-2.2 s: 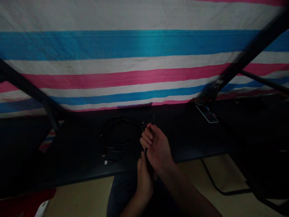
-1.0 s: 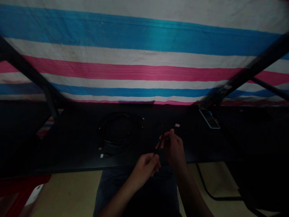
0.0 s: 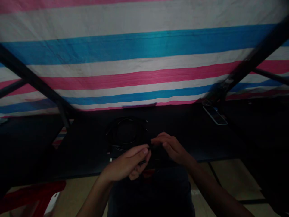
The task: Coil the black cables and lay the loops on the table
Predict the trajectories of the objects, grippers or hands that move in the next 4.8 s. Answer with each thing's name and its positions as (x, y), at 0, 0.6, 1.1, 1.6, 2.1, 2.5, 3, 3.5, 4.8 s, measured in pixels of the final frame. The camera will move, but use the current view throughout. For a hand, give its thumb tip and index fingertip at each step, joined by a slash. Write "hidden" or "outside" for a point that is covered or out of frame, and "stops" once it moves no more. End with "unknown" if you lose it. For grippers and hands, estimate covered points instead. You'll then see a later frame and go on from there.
black cable: (153, 148) (152, 122) (151, 121) (152, 113) (154, 141) (159, 121) (155, 113) (156, 115) (161, 128)
left hand: (147, 149)/(147, 158) (144, 140)/(142, 136) (168, 166)/(166, 173) (127, 135)/(130, 139) (144, 140)/(140, 141) (138, 133)/(133, 136) (143, 139)/(148, 142) (135, 130)/(135, 141) (138, 136)/(144, 143)
right hand: (161, 144)/(149, 141) (168, 123)/(164, 128) (174, 107)/(170, 112) (171, 142)/(169, 138) (169, 151)/(167, 152) (183, 126)/(179, 131) (184, 114)/(181, 120) (180, 128)/(178, 130) (178, 121)/(177, 121)

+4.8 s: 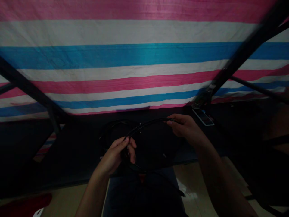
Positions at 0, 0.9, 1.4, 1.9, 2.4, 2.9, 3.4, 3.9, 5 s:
black cable: (151, 130) (147, 124) (148, 131) (141, 140) (149, 130) (149, 138) (162, 128) (162, 129) (162, 126)
left hand: (131, 137)/(136, 145) (139, 140)/(142, 142) (134, 131)/(133, 134) (144, 142)/(148, 140) (137, 140)/(137, 143) (141, 133)/(137, 136) (150, 127)/(148, 125) (153, 126)/(152, 123) (164, 140)/(159, 132)
right hand: (166, 122)/(166, 123) (166, 120)/(164, 121) (160, 138)/(162, 137) (146, 141)/(136, 137) (166, 122)/(166, 122) (160, 138)/(160, 139) (174, 127)/(175, 125) (172, 128)/(171, 124) (165, 117)/(165, 113)

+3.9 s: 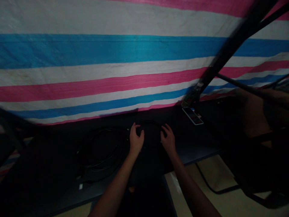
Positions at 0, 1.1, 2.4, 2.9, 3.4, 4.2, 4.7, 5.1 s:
black cable: (152, 133) (152, 129) (154, 126) (153, 125) (153, 131) stops
black cable: (102, 156) (102, 156) (102, 156) (102, 156) (102, 156) (100, 153) (71, 126) (85, 138)
left hand: (141, 131)/(140, 128) (154, 145)/(149, 136) (153, 130)/(149, 123) (154, 130)/(149, 123) (142, 160)/(144, 150) (111, 171)/(114, 156) (55, 141)/(63, 136) (60, 141)/(67, 140)
right hand: (162, 131)/(161, 126) (155, 119)/(154, 114) (158, 128)/(159, 121) (156, 128)/(159, 121) (167, 135)/(167, 131) (154, 150)/(152, 150) (152, 151)/(150, 150) (151, 152)/(150, 150)

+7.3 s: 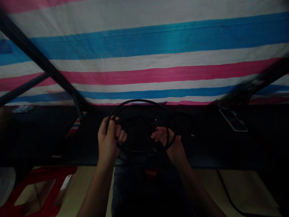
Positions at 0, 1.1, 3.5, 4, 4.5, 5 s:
black cable: (142, 124) (129, 160) (134, 141) (141, 135) (142, 147) (148, 150)
right hand: (176, 134)/(158, 131) (204, 161)/(206, 170) (204, 188)/(207, 198) (188, 189)/(189, 196) (159, 151)/(168, 164) (177, 175)/(191, 185)

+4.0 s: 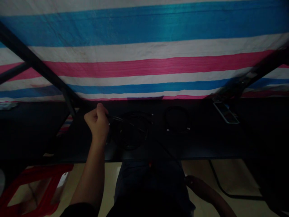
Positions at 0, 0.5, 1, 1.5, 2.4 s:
black cable: (138, 130) (138, 141) (144, 144) (153, 137) (162, 144)
left hand: (100, 104)/(109, 115) (129, 123)/(120, 136) (127, 117)/(113, 130) (147, 120)/(134, 130) (152, 132)/(152, 127)
right hand: (183, 178)/(184, 184) (156, 144)/(165, 157) (174, 167)/(186, 175) (163, 152)/(161, 169) (185, 128)/(183, 144)

